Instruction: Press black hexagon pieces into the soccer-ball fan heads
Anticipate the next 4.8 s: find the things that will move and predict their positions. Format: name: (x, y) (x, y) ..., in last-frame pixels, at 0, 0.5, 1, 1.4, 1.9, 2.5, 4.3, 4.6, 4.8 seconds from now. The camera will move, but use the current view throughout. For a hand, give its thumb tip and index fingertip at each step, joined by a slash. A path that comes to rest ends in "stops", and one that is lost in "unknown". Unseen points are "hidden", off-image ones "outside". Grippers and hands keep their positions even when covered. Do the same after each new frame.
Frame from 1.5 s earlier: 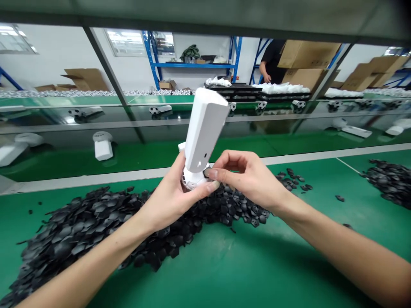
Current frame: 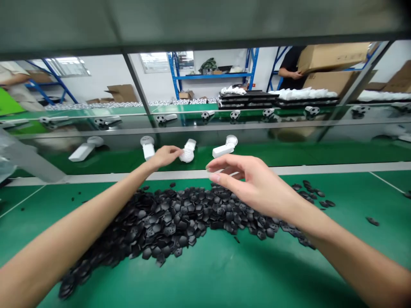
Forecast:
white soccer-ball handheld fan: (188, 151) (234, 150) stops
white soccer-ball handheld fan: (148, 147) (155, 147) (163, 147) (161, 181) (149, 192) (179, 211) hidden (197, 202) (189, 202)
black hexagon piece: hidden hidden hidden hidden (213, 199) (226, 165) hidden hidden (197, 195)

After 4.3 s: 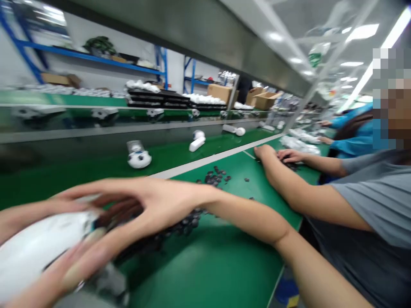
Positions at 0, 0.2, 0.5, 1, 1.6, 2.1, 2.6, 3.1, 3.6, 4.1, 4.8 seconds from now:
white soccer-ball handheld fan: hidden (17, 300) (11, 303) outside (39, 305) outside outside hidden hidden hidden hidden
black hexagon piece: hidden hidden (39, 269) (20, 274) (61, 278) hidden hidden hidden hidden hidden hidden
black hexagon piece: hidden hidden hidden (107, 220) (101, 207) (94, 189) hidden hidden hidden hidden hidden
right hand: (166, 193)/(174, 187) (144, 220)/(143, 216) (135, 226)/(133, 223) (115, 219)/(118, 224) (103, 224)/(89, 246) (98, 194)/(56, 191) unknown

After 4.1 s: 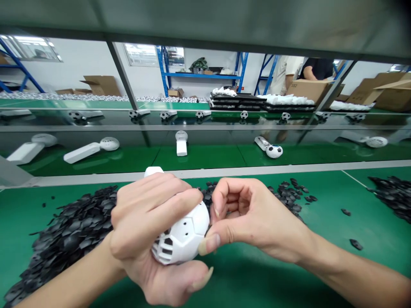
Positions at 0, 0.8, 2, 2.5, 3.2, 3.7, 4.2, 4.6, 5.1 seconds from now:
white soccer-ball handheld fan: (181, 229) (184, 238) (117, 184) (139, 192) (161, 200) (173, 202) (202, 211) (202, 211) (197, 158)
black hexagon piece: hidden hidden (127, 213) (138, 196) (149, 181) (167, 183) (208, 208) (195, 233) hidden
black hexagon piece: (208, 229) hidden (131, 175) (144, 165) (158, 156) (173, 161) (212, 186) (203, 209) hidden
black hexagon piece: hidden hidden hidden hidden hidden hidden (220, 170) (239, 149) (228, 165)
right hand: (197, 286)/(219, 222) outside/(217, 224) unknown

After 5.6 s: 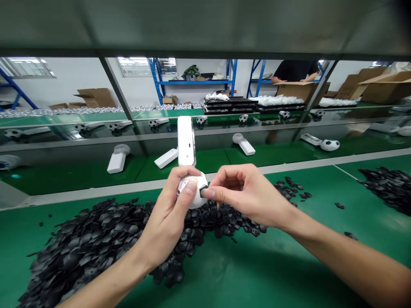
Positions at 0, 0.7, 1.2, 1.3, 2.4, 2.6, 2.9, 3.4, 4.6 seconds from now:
white soccer-ball handheld fan: (189, 165) (189, 169) (181, 162) (176, 160) (177, 154) (175, 153) (173, 155) (160, 148) (189, 155)
black hexagon piece: (204, 192) (193, 191) (186, 191) (173, 183) (180, 174) (180, 170) (184, 169) hidden hidden
black hexagon piece: hidden hidden hidden hidden hidden hidden (226, 265) (218, 241) hidden
left hand: (194, 180)/(200, 179) (210, 194)/(202, 191) (194, 167)/(187, 163) (175, 153)/(178, 159) (185, 162)/(190, 161) (183, 160)/(190, 162) (182, 162)/(192, 163) (197, 183)/(194, 164) (207, 188)/(194, 182)
right hand: (197, 199)/(212, 199) (190, 215)/(185, 172) (202, 194)/(197, 193) (210, 207)/(209, 209) (207, 213)/(206, 208) (222, 245)/(220, 251) (231, 273)/(224, 261) (222, 243)/(225, 244) (185, 211)/(179, 175)

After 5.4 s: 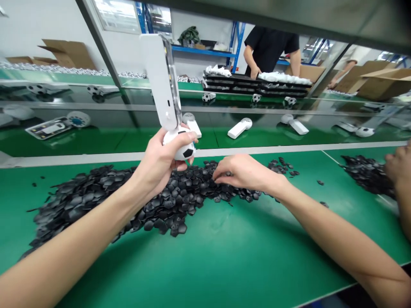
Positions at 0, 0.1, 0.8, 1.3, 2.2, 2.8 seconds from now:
white soccer-ball handheld fan: (167, 104) (172, 106) (173, 106) (179, 96) (219, 211) (217, 221)
black hexagon piece: hidden hidden hidden (201, 196) (211, 172) hidden
left hand: (203, 135)/(189, 133) (203, 139)/(191, 134) (201, 139)/(191, 135) (207, 142)/(194, 131) (215, 172)/(215, 164) (210, 175)/(214, 173)
right hand: (218, 179)/(214, 181) (216, 183)/(212, 184) (226, 209)/(223, 216) (197, 204)/(202, 192) (207, 180)/(216, 171) (204, 191)/(225, 168)

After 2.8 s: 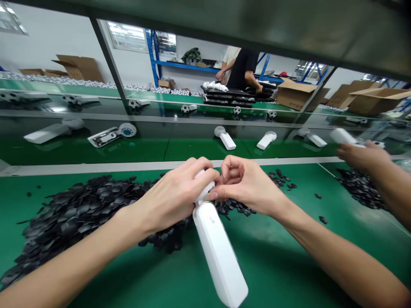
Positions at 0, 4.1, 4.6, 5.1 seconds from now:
white soccer-ball handheld fan: (215, 235) (252, 87) stops

